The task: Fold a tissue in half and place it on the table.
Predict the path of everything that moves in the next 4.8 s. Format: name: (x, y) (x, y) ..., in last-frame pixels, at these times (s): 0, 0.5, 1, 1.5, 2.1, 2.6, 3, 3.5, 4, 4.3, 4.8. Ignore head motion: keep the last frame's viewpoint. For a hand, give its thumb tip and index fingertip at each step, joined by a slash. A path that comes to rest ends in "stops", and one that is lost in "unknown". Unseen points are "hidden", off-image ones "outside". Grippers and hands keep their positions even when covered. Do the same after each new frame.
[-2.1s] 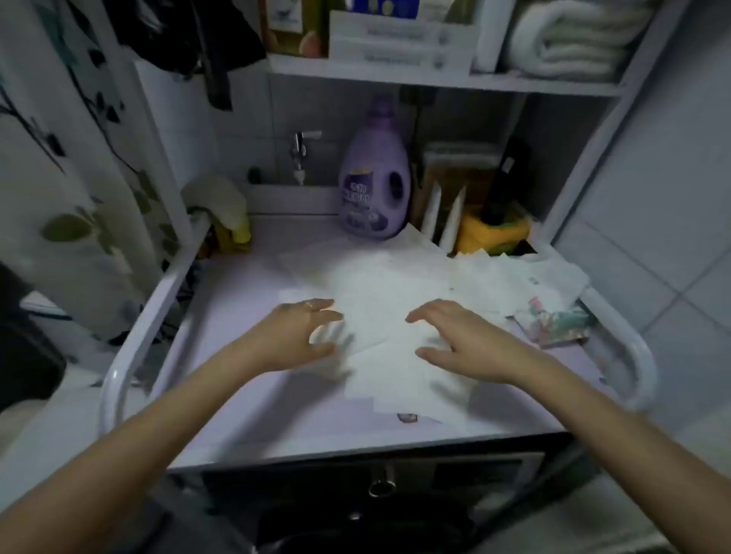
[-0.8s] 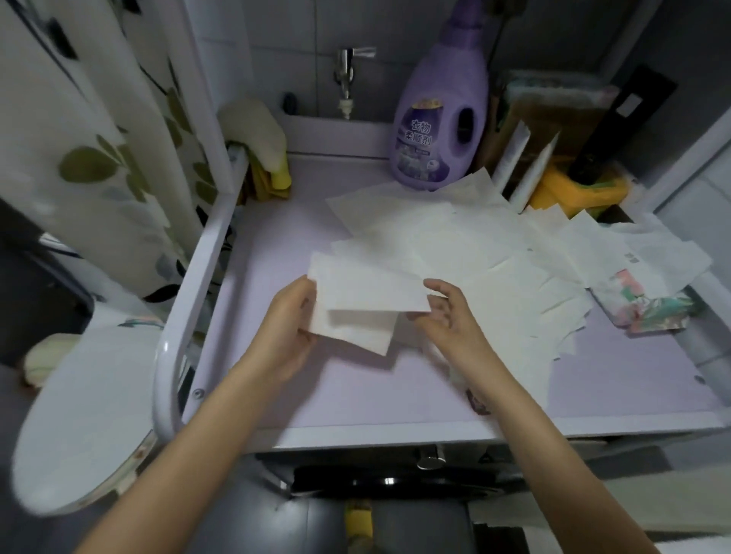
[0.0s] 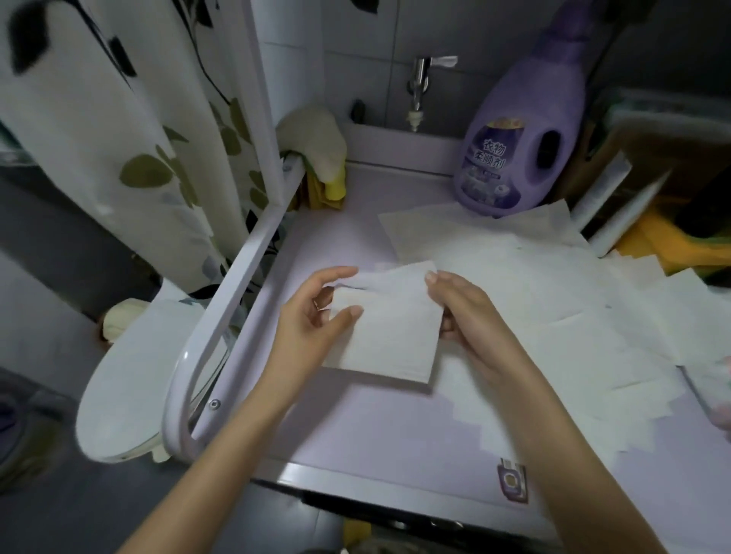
white tissue: (385, 322) (374, 321) (369, 386) (382, 399) (382, 399) (382, 399) (382, 399) (382, 399) (382, 399) hidden hidden
white tissue: hidden hidden hidden (516, 302) (509, 257) (411, 313) (375, 321) (368, 328) (359, 362) (359, 370) (359, 375)
left hand: (358, 308)/(355, 273) (340, 301)/(339, 303) (334, 350)/(332, 349) (383, 381)/(375, 328) (422, 356)/(409, 296) (397, 323)/(360, 259) (353, 303)/(325, 250) (335, 310)/(342, 308) (322, 325)/(318, 335) (326, 357)/(312, 339) (320, 365)/(312, 348)
right hand: (421, 277)/(411, 281) (401, 308)/(401, 311) (399, 331)/(402, 335) (494, 323)/(500, 287) (524, 272)/(513, 266) (419, 278)/(384, 276) (426, 261)/(416, 242) (401, 308)/(401, 309) (386, 336)/(396, 347) (383, 342)/(395, 351) (380, 350)/(402, 354)

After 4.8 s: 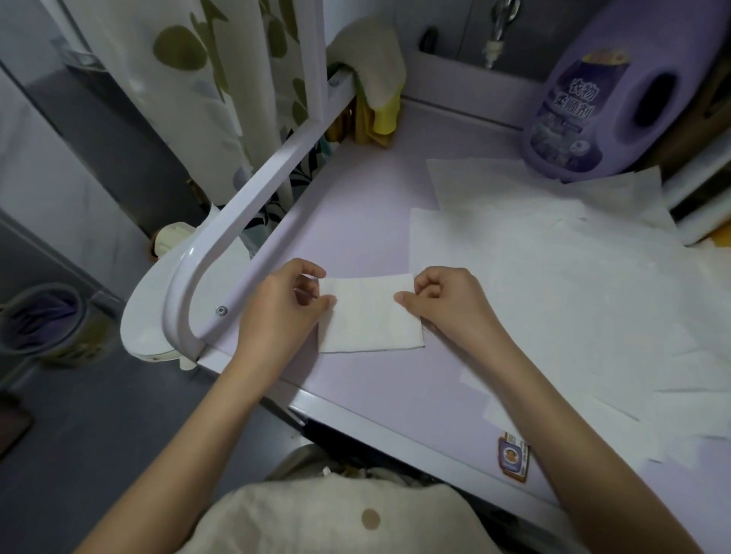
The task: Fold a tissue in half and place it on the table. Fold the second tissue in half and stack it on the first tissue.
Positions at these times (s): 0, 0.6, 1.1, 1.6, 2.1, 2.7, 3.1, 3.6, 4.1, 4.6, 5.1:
white tissue: (369, 313) (368, 315) (388, 315) (388, 315) (388, 315) (388, 315) (388, 315) (388, 315) hidden hidden hidden
white tissue: hidden hidden hidden (536, 286) (546, 298) (484, 322) (460, 312) (412, 302) (376, 309) (370, 320) (396, 323)
left hand: (330, 295)/(325, 276) (331, 293)/(319, 259) (395, 348)/(392, 289) (396, 331)/(391, 291) (396, 325)/(393, 299) (478, 329)/(478, 261) (414, 293)/(440, 287) (344, 278)/(375, 229) (343, 284)/(334, 286) (335, 300)/(330, 283) (388, 335)/(389, 284)
right hand: (397, 294)/(420, 302) (397, 294)/(414, 265) (476, 268)/(498, 238) (493, 257)/(512, 244) (514, 278)/(527, 265) (500, 259)/(501, 256) (530, 211)/(494, 212) (448, 254)/(443, 263) (404, 289)/(429, 316) (394, 305)/(422, 316) (399, 289)/(416, 274)

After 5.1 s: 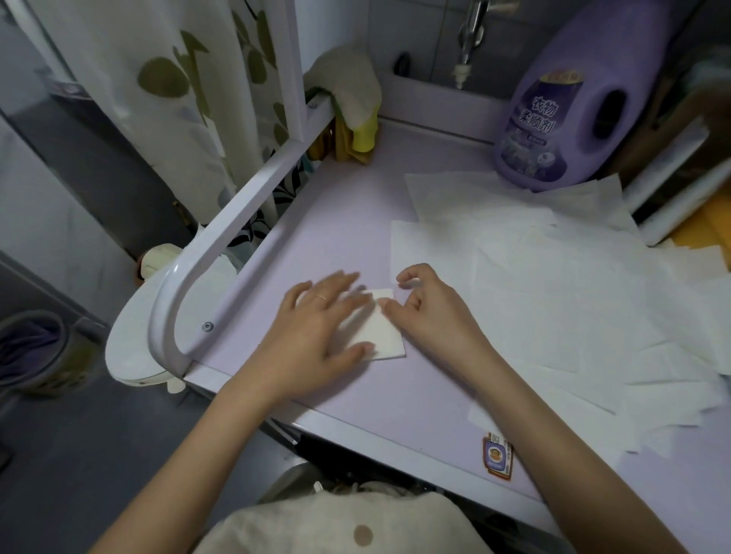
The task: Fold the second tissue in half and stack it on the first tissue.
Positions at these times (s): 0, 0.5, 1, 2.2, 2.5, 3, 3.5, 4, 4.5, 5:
white tissue: hidden (530, 303) (531, 304) (438, 278) (400, 310) (395, 325) (376, 371) (372, 338) (352, 317) (354, 323)
left hand: (371, 342)/(371, 293) (374, 345)/(382, 291) (406, 341)/(408, 290) (386, 271)/(405, 267) (370, 276)/(390, 268) (348, 288)/(355, 279) (366, 362)/(375, 314) (354, 328)/(341, 326) (319, 311)/(308, 284) (321, 312)/(306, 284)
right hand: (381, 298)/(397, 283) (447, 322)/(464, 261) (534, 279)/(575, 251) (540, 201)/(471, 209) (432, 278)/(425, 263) (419, 271)/(414, 264) (388, 316)/(387, 301) (386, 296)/(393, 299) (385, 310)/(404, 318) (382, 321)/(400, 328)

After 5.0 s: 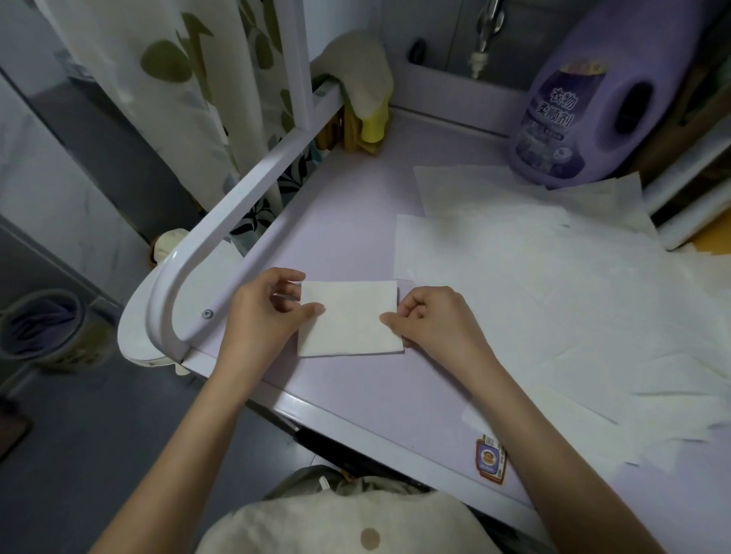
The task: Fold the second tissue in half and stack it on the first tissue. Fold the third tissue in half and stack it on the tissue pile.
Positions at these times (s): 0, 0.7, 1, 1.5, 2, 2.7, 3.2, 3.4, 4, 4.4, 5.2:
white tissue: (349, 318) (360, 325) (368, 325) (373, 306) stops
white tissue: hidden hidden hidden hidden (519, 312) (500, 297) (533, 309) (542, 282) (464, 257) (453, 285) (381, 302)
left hand: (320, 304)/(306, 275) (365, 340)/(348, 260) (368, 355)/(370, 266) (388, 350)/(393, 284) (392, 344)/(394, 295) (457, 320)/(460, 283) (503, 329)/(492, 270) (510, 292)/(484, 254) (451, 238)/(456, 208) (389, 275)/(448, 269) (350, 270)/(356, 268)
right hand: (382, 316)/(399, 323) (385, 309)/(402, 325) (389, 301)/(409, 320) (438, 311)/(468, 305) (513, 301)/(539, 285) (545, 240)/(553, 267) (546, 262)/(552, 212) (575, 244)/(582, 189) (519, 224)/(521, 207) (484, 263)/(486, 232) (412, 271)/(405, 255)

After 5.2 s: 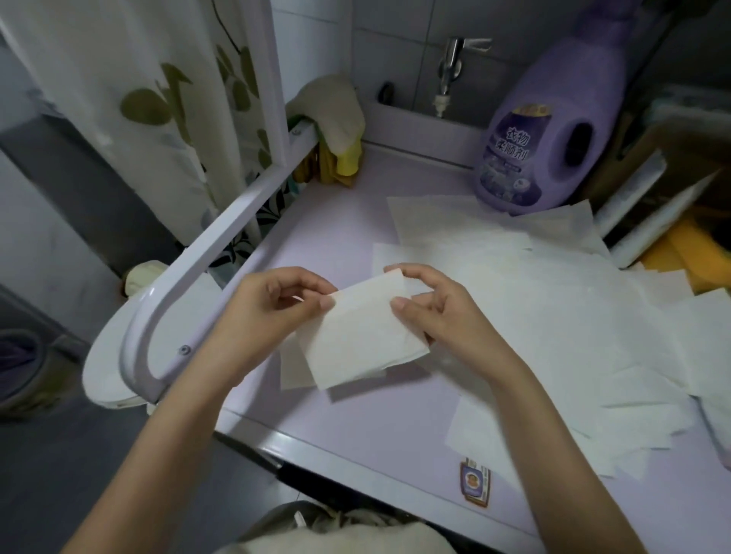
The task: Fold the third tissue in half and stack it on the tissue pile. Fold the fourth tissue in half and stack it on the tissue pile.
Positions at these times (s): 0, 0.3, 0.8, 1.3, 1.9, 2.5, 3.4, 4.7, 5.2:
white tissue: (361, 330) (334, 321) (338, 312) (326, 344) (327, 347) (328, 349) (328, 348) (325, 341) (325, 341)
white tissue: hidden hidden hidden hidden hidden hidden hidden (465, 324) (447, 330)
left hand: (329, 301)/(335, 298) (322, 303)/(330, 302) (306, 319)/(308, 316) (292, 339)/(276, 356) (290, 343)/(279, 356) (288, 350)/(281, 351) (310, 353)/(274, 309) (386, 341)/(390, 300) (410, 320)/(426, 311)
right hand: (389, 299)/(382, 284) (374, 288)/(364, 311) (372, 293)/(378, 316) (358, 333)/(382, 352) (362, 339)/(385, 347) (361, 339)/(381, 348) (381, 328)/(378, 334) (514, 268)/(508, 267) (526, 258)/(499, 264)

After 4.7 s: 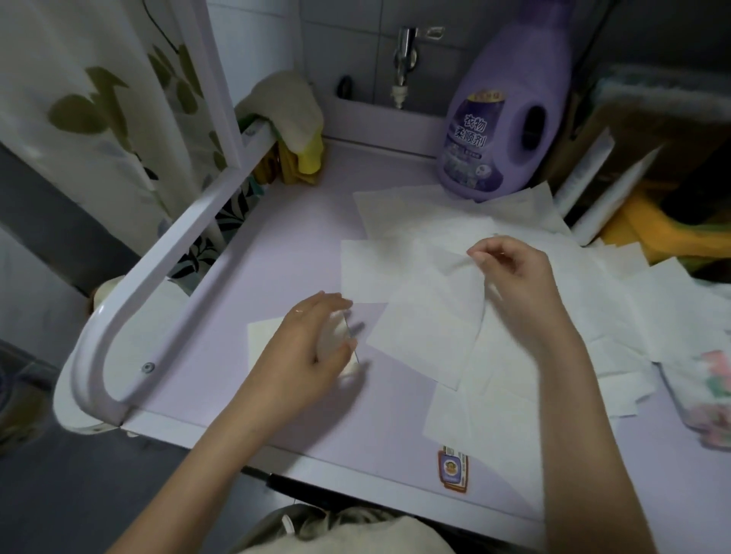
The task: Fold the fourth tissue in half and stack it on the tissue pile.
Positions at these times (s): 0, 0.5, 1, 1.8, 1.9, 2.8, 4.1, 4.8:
white tissue: (434, 314) (411, 323) (377, 322) (302, 336) (301, 341) (302, 347) (306, 347) (339, 346)
left hand: (354, 338)/(356, 297) (377, 315)/(392, 305) (333, 291)/(359, 267) (271, 328)/(258, 313) (272, 330)/(255, 315) (271, 345)/(254, 317) (271, 347)/(243, 315) (326, 363)/(313, 302)
right hand: (477, 254)/(471, 254) (477, 244)/(455, 252) (401, 288)/(397, 292) (330, 316)/(355, 339) (326, 324)/(350, 342) (325, 338)/(350, 338) (350, 351)/(339, 312) (370, 348)/(389, 293)

